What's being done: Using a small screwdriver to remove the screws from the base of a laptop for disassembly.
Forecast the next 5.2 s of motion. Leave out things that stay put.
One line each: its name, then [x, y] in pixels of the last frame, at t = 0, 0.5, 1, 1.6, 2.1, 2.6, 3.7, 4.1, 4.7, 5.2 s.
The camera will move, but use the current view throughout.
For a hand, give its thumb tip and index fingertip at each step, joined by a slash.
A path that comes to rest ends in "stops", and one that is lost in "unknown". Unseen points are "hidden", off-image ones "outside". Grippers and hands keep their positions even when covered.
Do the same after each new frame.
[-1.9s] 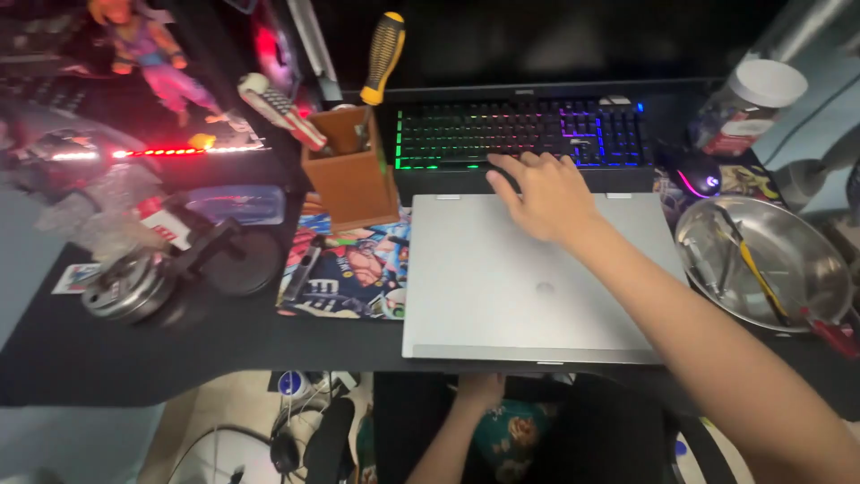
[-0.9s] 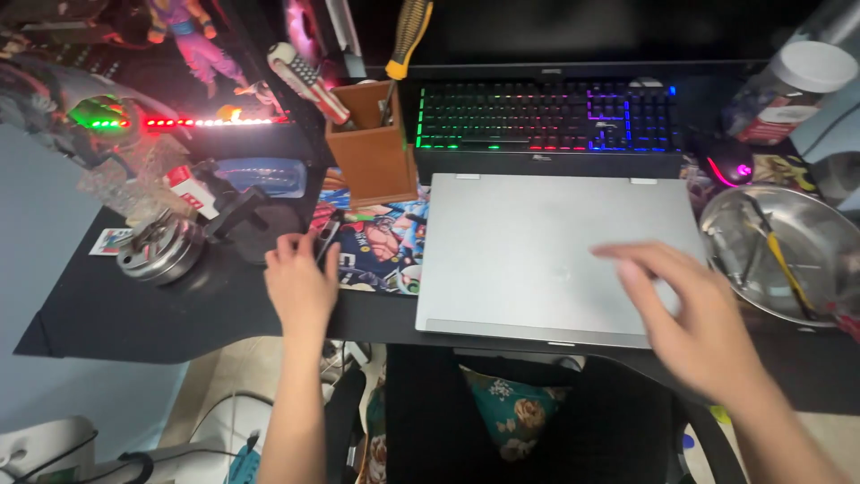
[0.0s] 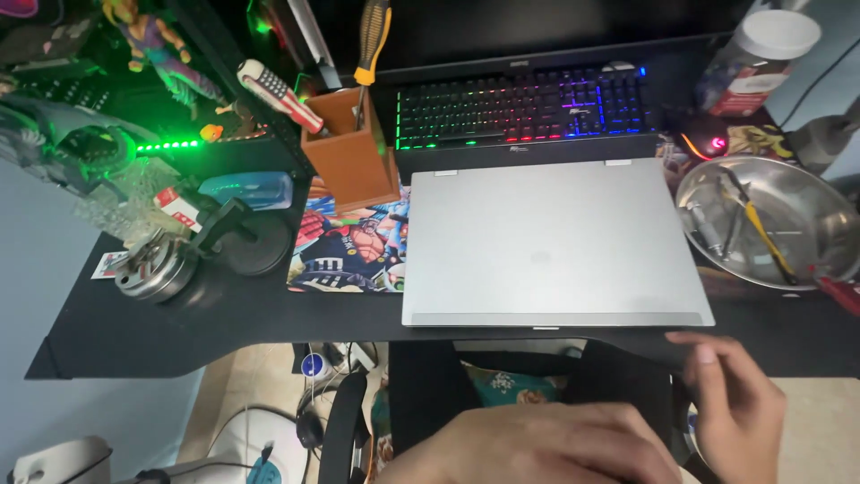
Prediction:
slim black and silver vape device: hidden hidden hidden [355, 293] [254, 309] [261, 299] [254, 307] stops
left hand: outside outside outside/[676, 479] [364, 320]/[369, 299] [259, 311]/[243, 298] [262, 306]/[245, 293] [655, 354]/[639, 271] [648, 342]/[637, 257] [639, 335]/[635, 264] [610, 326]/[626, 272]
right hand: [708, 347]/[675, 342] [685, 343]/[662, 341] [679, 341]/[658, 340] [715, 337]/[689, 336] [633, 297]/[629, 268] [482, 315]/[486, 263] [776, 287]/[767, 295] [775, 299]/[771, 301] [697, 274]/[695, 297] [685, 293]/[680, 329]

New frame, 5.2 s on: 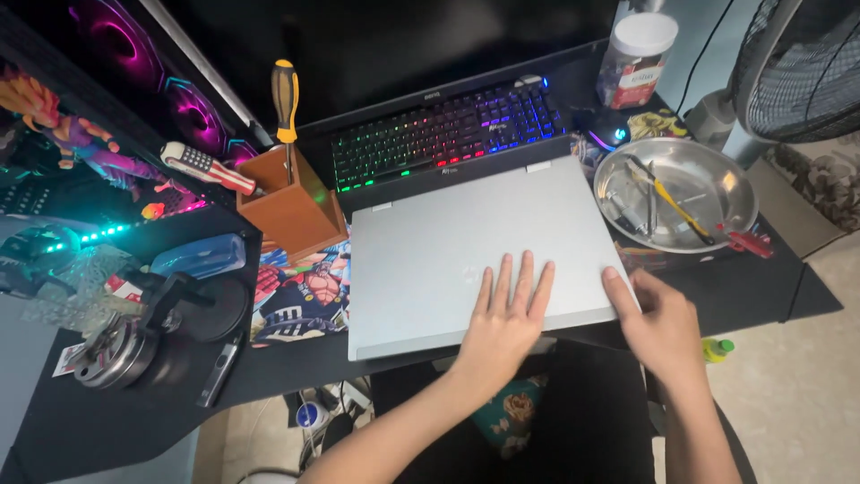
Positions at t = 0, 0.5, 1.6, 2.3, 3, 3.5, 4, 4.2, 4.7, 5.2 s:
silver laptop with black underside: [481, 261] [446, 207] [471, 297] [465, 263] [474, 262] [472, 265] [477, 258] stops
yellow and black toothbrush: [669, 200] [669, 200] [669, 200] [669, 200] [669, 200] [669, 200] [669, 200] [655, 190] [452, 264] [388, 245]
left hand: [552, 320]/[551, 268] [475, 270]/[466, 210] [328, 352]/[348, 343] [361, 309]/[369, 323] [376, 316]/[364, 335] [382, 315]/[361, 331] [333, 289]/[335, 300] [337, 292]/[335, 299] [334, 292]/[332, 297] [333, 290]/[331, 306]
right hand: [608, 276]/[614, 309] [612, 271]/[561, 301] [573, 259]/[603, 250] [547, 225]/[574, 224] [550, 221]/[588, 221] [553, 224]/[593, 227] [670, 212]/[703, 205] [684, 205]/[705, 201] [482, 268]/[466, 254] [405, 234]/[398, 234]

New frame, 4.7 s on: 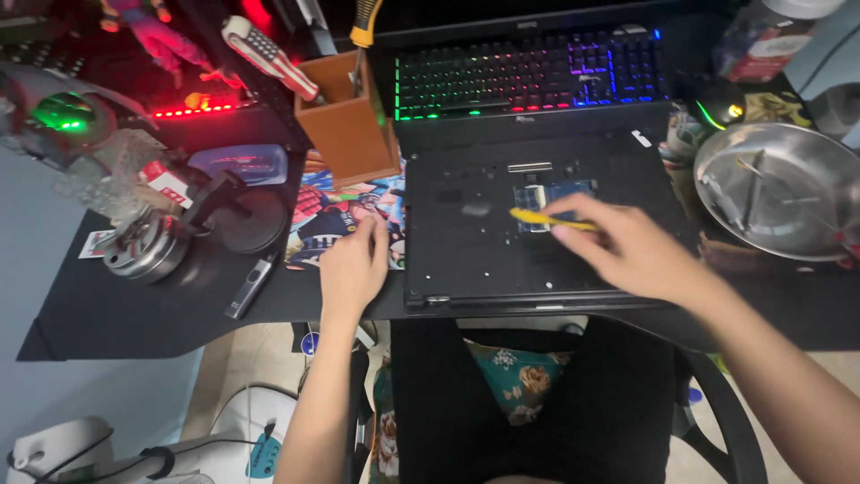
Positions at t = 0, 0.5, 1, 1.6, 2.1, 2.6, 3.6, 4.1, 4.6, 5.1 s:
yellow and black toothbrush: [540, 219] [460, 184] [434, 167] [435, 224] [475, 250] [477, 233] [471, 181] [479, 147] [492, 158] [496, 151]
left hand: [383, 226]/[377, 232] [382, 224]/[375, 241] [378, 222]/[372, 240] [374, 220]/[372, 237] [375, 221]/[372, 238] [376, 220]/[374, 238] [380, 181]/[381, 202] [398, 150]/[398, 173] [396, 141]/[406, 177] [390, 138]/[405, 177]
right hand: [566, 230]/[549, 211] [478, 177]/[471, 176] [452, 161]/[444, 157] [458, 238]/[448, 240] [497, 254]/[484, 254] [498, 248]/[484, 248] [483, 171]/[475, 169] [489, 166]/[480, 159] [506, 161]/[496, 155] [514, 152]/[504, 146]

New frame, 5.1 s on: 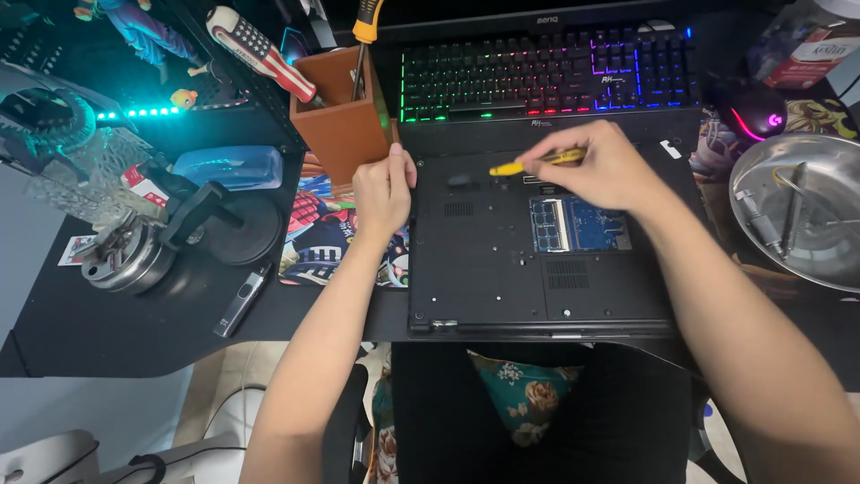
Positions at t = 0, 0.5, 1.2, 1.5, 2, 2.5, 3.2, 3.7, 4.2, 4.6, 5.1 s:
yellow and black toothbrush: [517, 167] [497, 261] [478, 273] [468, 273] [490, 276] [503, 244] [516, 174] [517, 186] [528, 255] [517, 274] [520, 250]
right hand: [534, 165]/[523, 157] [506, 254]/[494, 255] [489, 276]/[477, 281] [479, 275]/[466, 281] [497, 274]/[488, 279] [509, 233]/[501, 236] [529, 182]/[521, 177] [531, 176]/[521, 170] [533, 259]/[524, 256] [523, 274]/[513, 275] [534, 253]/[517, 252]

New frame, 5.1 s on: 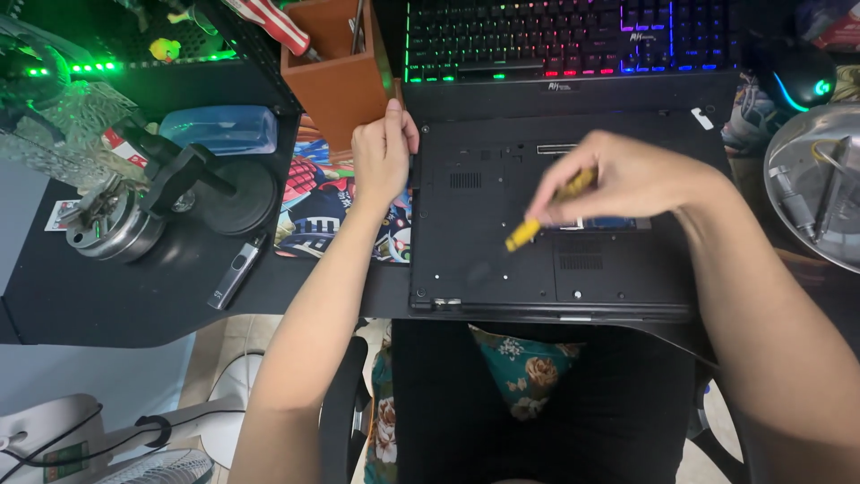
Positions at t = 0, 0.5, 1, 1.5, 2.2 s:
yellow and black toothbrush: [531, 227] [494, 235] [497, 251] [482, 213] [509, 190]
right hand: [547, 231]/[527, 229] [509, 236]/[497, 237] [507, 246]/[496, 249] [498, 224]/[485, 224] [524, 182]/[512, 176]

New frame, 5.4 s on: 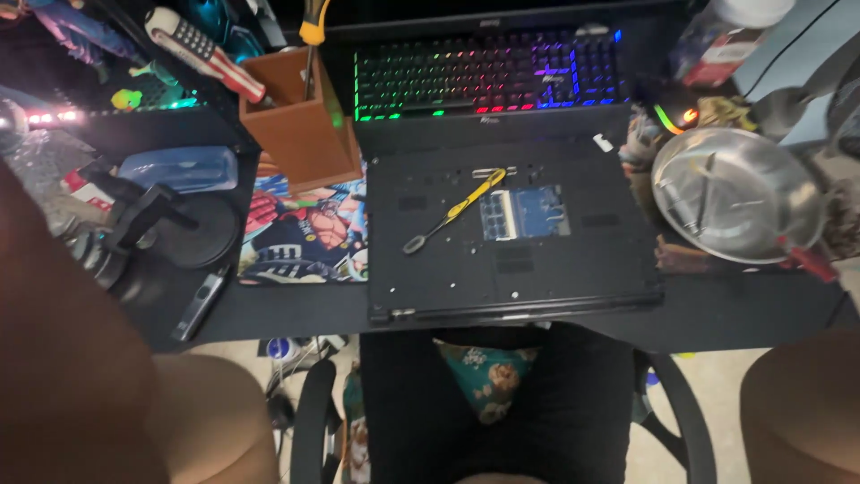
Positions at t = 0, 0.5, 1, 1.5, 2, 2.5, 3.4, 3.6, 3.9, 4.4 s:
yellow and black toothbrush: [457, 211] [457, 211] [459, 177] [471, 155] [467, 165] [461, 165] [456, 190] [442, 249] [430, 269] [447, 239]
left hand: outside [172, 74]/[200, 14] [389, 112]/[412, 121] [381, 117]/[409, 136] [376, 115]/[409, 135] [369, 116]/[406, 138] stops

